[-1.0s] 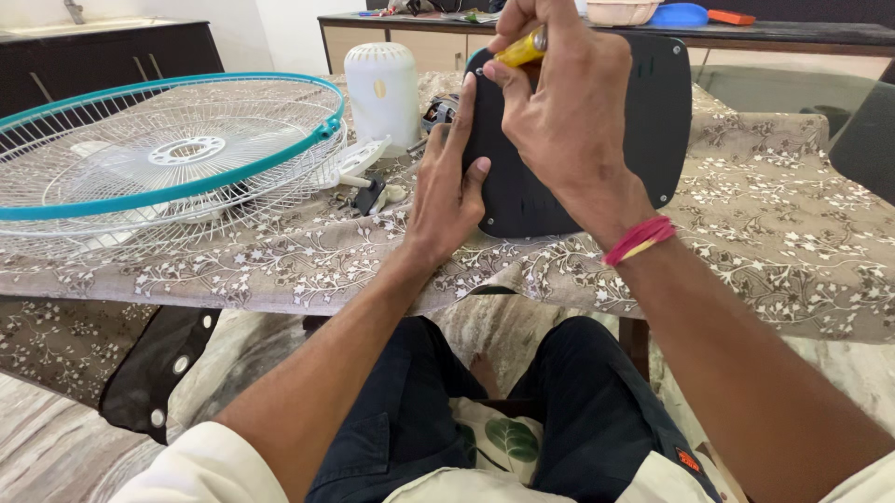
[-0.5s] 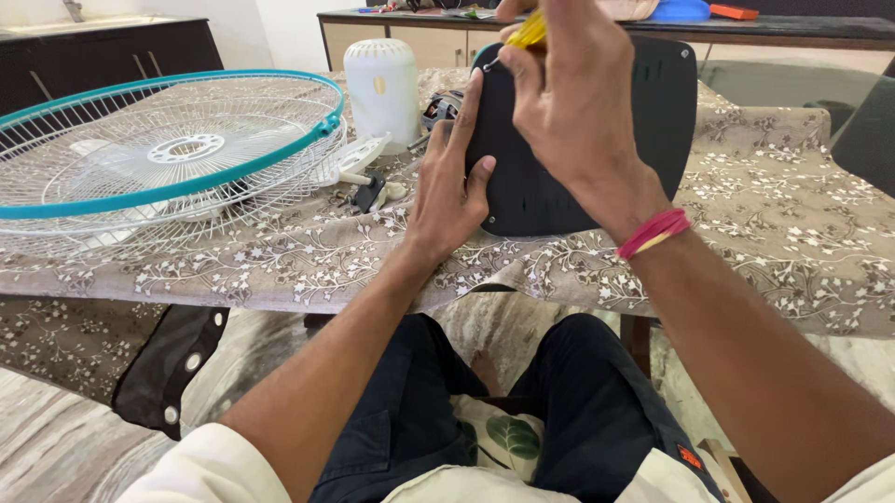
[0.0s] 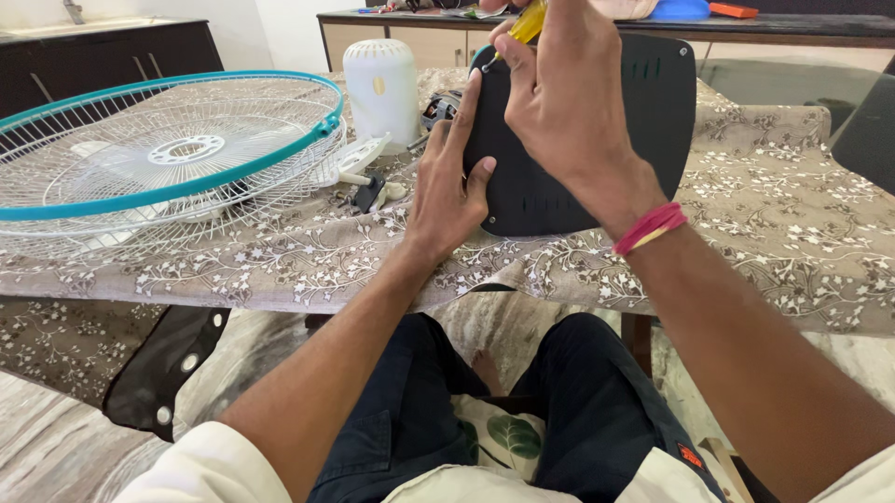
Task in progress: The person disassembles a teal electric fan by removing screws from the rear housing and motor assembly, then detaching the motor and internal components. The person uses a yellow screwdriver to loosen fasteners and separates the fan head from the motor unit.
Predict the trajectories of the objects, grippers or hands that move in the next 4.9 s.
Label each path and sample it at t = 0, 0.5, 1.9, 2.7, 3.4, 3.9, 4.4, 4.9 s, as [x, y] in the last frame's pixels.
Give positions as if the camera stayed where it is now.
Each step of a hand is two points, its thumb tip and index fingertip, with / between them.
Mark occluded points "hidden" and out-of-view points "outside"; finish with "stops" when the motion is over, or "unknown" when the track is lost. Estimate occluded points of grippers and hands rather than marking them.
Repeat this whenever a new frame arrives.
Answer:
yellow screwdriver: [526, 28] [540, 32] [543, 50] [552, 32] [556, 51] [553, 54] [522, 63] [514, 68]
right hand: [501, 30]/[521, 0] [484, 37]/[536, 9] [521, 50]/[534, 34] [514, 33]/[558, 11] [544, 55]/[545, 16] outside/[563, 28] [490, 63]/[513, 57] [487, 58]/[510, 57]

